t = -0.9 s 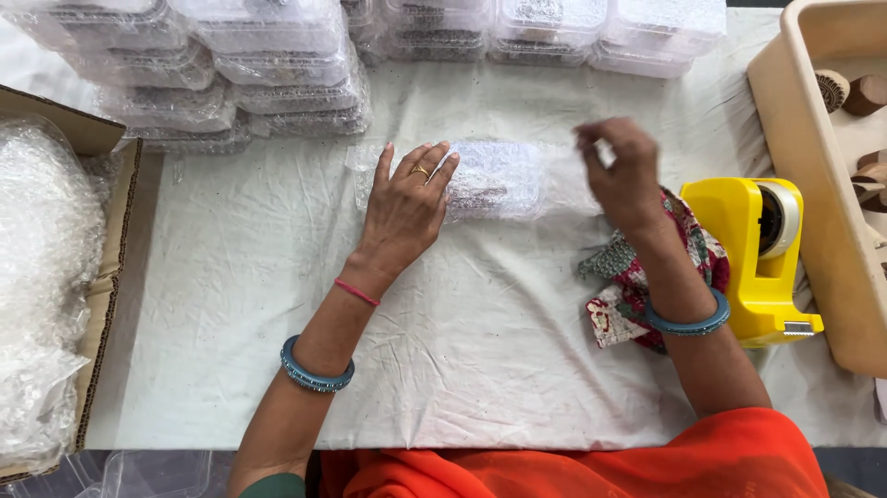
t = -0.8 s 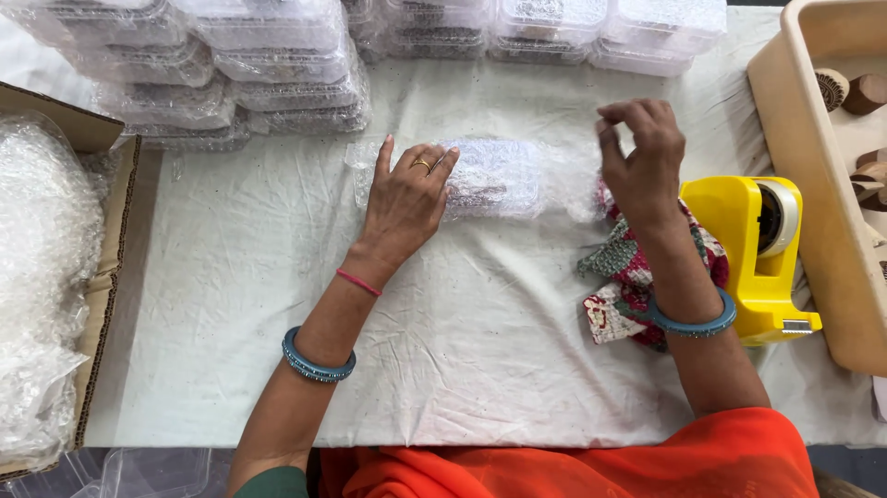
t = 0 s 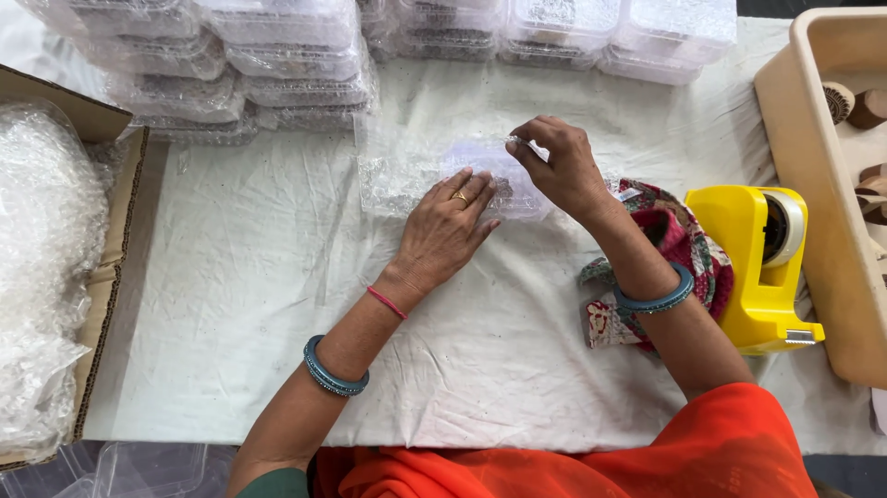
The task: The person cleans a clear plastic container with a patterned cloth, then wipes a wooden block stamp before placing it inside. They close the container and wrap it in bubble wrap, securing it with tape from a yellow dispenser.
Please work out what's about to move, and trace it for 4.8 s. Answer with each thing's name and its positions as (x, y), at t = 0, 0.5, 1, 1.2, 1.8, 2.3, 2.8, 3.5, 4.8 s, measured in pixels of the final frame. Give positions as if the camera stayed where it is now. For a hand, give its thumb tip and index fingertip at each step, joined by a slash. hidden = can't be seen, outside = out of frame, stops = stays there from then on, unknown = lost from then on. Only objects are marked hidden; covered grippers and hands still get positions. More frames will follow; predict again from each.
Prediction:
left hand: (498, 222)/(492, 187) (507, 227)/(494, 178) (447, 185)/(446, 157) (442, 183)/(438, 166) (427, 160)/(411, 143) (468, 214)/(470, 185) (468, 213)/(471, 185) (466, 209)/(484, 189) (470, 207)/(475, 194)
right hand: (510, 143)/(515, 141) (508, 186)/(503, 176) (507, 190)/(497, 181) (507, 190)/(497, 181) (510, 200)/(487, 191) (507, 226)/(497, 193) (518, 242)/(513, 195) (561, 203)/(558, 182) (581, 249)/(587, 213)

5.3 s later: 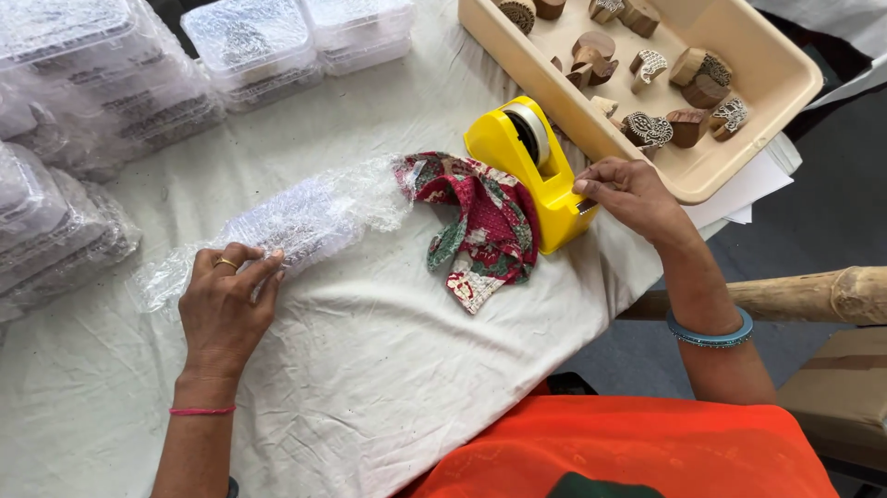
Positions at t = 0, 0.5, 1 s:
strip of clear tape: hidden (574, 166) (593, 218)
right hand: (580, 186)/(576, 187) (591, 183)/(593, 183) (597, 219)/(594, 219)

